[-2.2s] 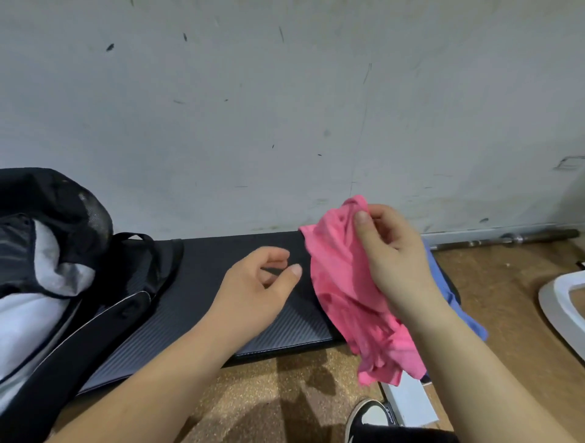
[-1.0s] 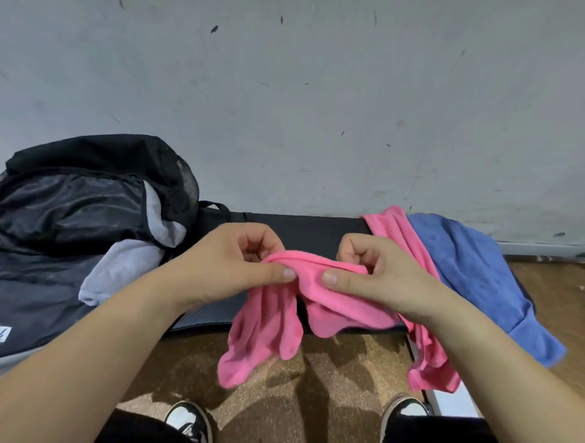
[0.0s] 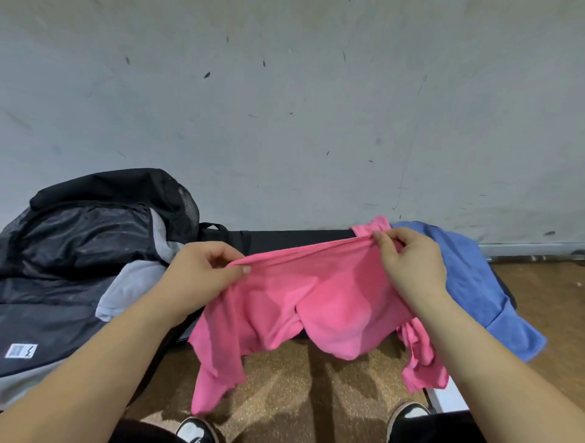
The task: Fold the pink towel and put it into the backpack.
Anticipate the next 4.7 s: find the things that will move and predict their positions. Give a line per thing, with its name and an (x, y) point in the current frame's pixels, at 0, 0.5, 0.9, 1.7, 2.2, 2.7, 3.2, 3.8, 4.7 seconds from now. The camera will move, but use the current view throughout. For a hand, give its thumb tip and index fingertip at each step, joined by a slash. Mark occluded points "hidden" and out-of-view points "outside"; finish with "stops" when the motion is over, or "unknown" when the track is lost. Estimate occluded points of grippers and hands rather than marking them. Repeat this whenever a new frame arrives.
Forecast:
pink towel: (302, 297) (284, 323) (297, 302) (298, 311) (300, 296) (293, 311) (295, 311) (299, 316) (323, 332)
left hand: (244, 271)/(246, 268) (284, 270)/(286, 273) (262, 279)/(250, 278) (300, 267)/(304, 260) (274, 248)/(270, 230) (292, 246)/(296, 235) (294, 252)/(310, 249) (310, 276)/(312, 258) (292, 316)/(291, 300)
right hand: (378, 231)/(378, 246) (281, 278)/(280, 273) (332, 241)/(336, 253) (301, 258)/(312, 236) (330, 238)/(336, 253) (316, 260)/(302, 242) (311, 252)/(313, 250) (307, 256)/(306, 252) (362, 244)/(355, 240)

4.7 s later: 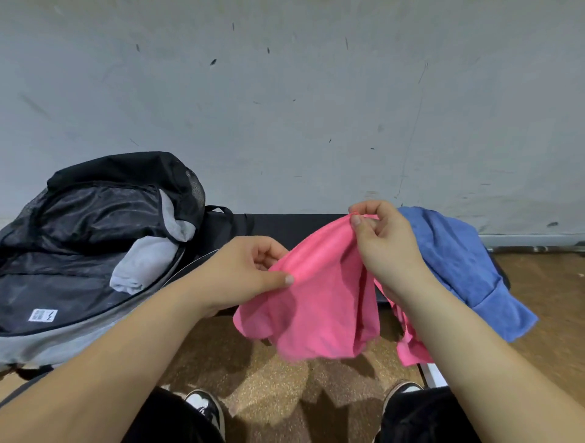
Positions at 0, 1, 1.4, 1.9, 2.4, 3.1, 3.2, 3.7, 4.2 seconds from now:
pink towel: (320, 297) (314, 286) (303, 294) (306, 283) (300, 292) (303, 288) (305, 283) (306, 288) (295, 272)
left hand: (291, 281)/(291, 267) (263, 291)/(268, 287) (289, 263)/(294, 233) (280, 251)/(285, 245) (279, 256)/(284, 248) (283, 242)/(283, 235) (280, 234)/(285, 233) (296, 249)/(300, 237) (231, 210)/(232, 216)
right hand: (358, 218)/(351, 214) (370, 217)/(362, 208) (294, 252)/(295, 234) (309, 241)/(308, 247) (296, 246)/(293, 242) (298, 250)/(299, 258) (299, 250)/(300, 257) (296, 243)/(297, 251) (351, 240)/(350, 234)

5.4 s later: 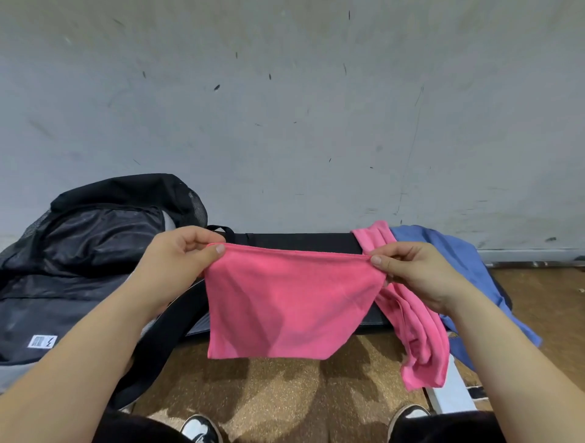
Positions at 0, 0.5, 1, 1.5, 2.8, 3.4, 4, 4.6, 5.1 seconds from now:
pink towel: (285, 300) (281, 310) (298, 303) (302, 292) (303, 277) (304, 286) (296, 284) (292, 279) (303, 291)
left hand: (222, 249)/(225, 245) (214, 279)/(214, 271) (228, 266)/(224, 267) (240, 237)/(244, 235) (325, 305)/(322, 300) (263, 335)/(252, 323) (242, 323)/(243, 318) (223, 289)/(228, 299) (231, 261)/(232, 271)
right hand: (372, 263)/(369, 262) (375, 294)/(376, 287) (377, 257)/(374, 261) (349, 234)/(345, 228) (368, 317)/(382, 324) (314, 344)/(319, 323) (310, 355)/(307, 322) (356, 319)/(345, 314) (364, 270)/(368, 276)

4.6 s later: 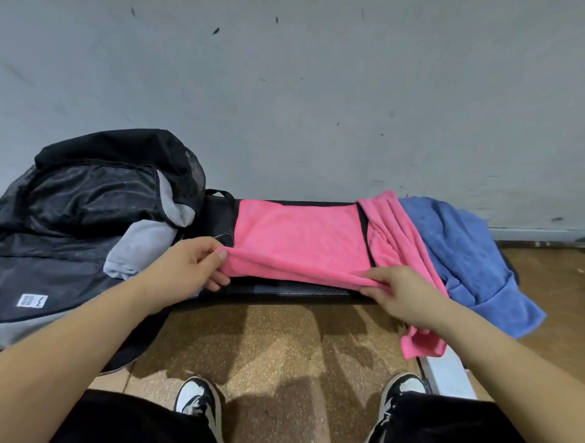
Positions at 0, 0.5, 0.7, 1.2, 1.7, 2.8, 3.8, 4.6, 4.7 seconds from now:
pink towel: (297, 245) (310, 256) (307, 247) (307, 254) (305, 258) (301, 233) (301, 237) (312, 226) (311, 230)
left hand: (224, 252)/(229, 263) (232, 224)/(234, 234) (242, 210)/(241, 218) (260, 227)/(268, 209) (261, 233)/(254, 232) (300, 205)/(314, 204) (292, 211)/(276, 215) (308, 221)/(312, 200) (307, 222)/(311, 201)
right hand: (363, 288)/(351, 282) (374, 239)/(378, 245) (365, 225)/(368, 229) (356, 234)/(360, 235) (356, 243)/(362, 245) (312, 204)/(301, 217) (319, 209)/(323, 215) (325, 202)/(320, 201) (324, 203)/(318, 200)

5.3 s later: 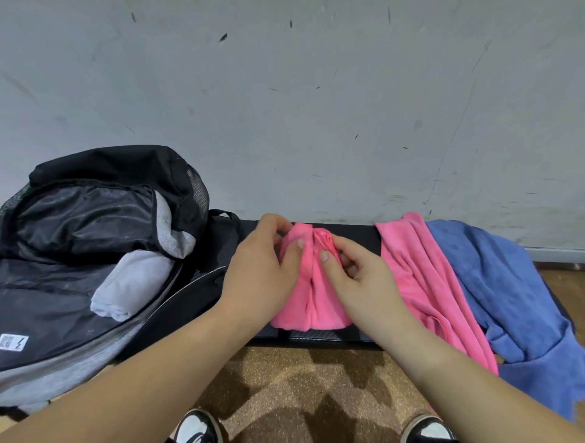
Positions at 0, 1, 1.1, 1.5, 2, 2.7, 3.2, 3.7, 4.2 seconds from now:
pink towel: (309, 281) (326, 250) (319, 247) (200, 252) (89, 295) (133, 269) (84, 279) stops
pink towel: (430, 288) (430, 288) (430, 288) (430, 288) (430, 288) (430, 288) (430, 288) (430, 288) (432, 303)
left hand: (299, 239)/(295, 232) (322, 293)/(314, 260) (310, 297)/(306, 261) (186, 279)/(179, 254) (45, 306)/(40, 298) (96, 263)/(93, 254) (93, 264)/(97, 261) (316, 268)/(316, 262) (402, 287)/(404, 278)
right hand: (325, 254)/(317, 234) (347, 245)/(334, 232) (336, 243)/(325, 230) (185, 248)/(180, 233) (90, 260)/(95, 243) (104, 231)/(111, 226) (120, 255)/(128, 252) (318, 281)/(329, 296) (443, 289)/(450, 286)

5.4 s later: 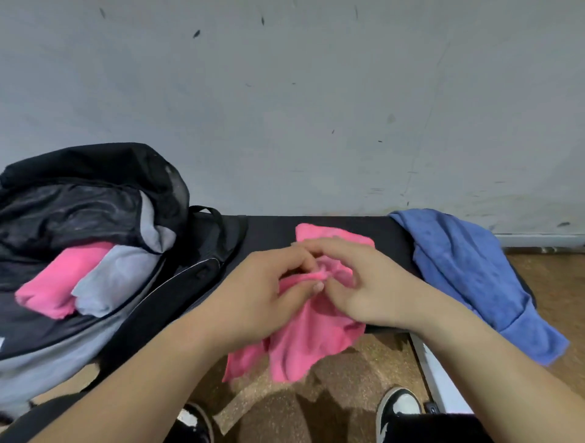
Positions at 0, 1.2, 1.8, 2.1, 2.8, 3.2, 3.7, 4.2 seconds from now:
pink towel: (311, 324) (297, 305) (299, 306) (306, 321) (279, 297) (297, 323) (287, 308) (292, 299)
left hand: (317, 283)/(319, 284) (246, 272)/(226, 271) (258, 246)/(262, 249) (292, 265)/(292, 255) (223, 213)/(228, 212) (294, 251)/(303, 228) (247, 226)/(258, 223) (243, 228)/(240, 223)
right hand: (324, 284)/(293, 259) (321, 238)/(325, 252) (309, 241)/(307, 256) (301, 252)/(293, 261) (338, 254)/(353, 268) (301, 249)/(298, 254) (322, 288)/(345, 282) (335, 235)/(355, 260)

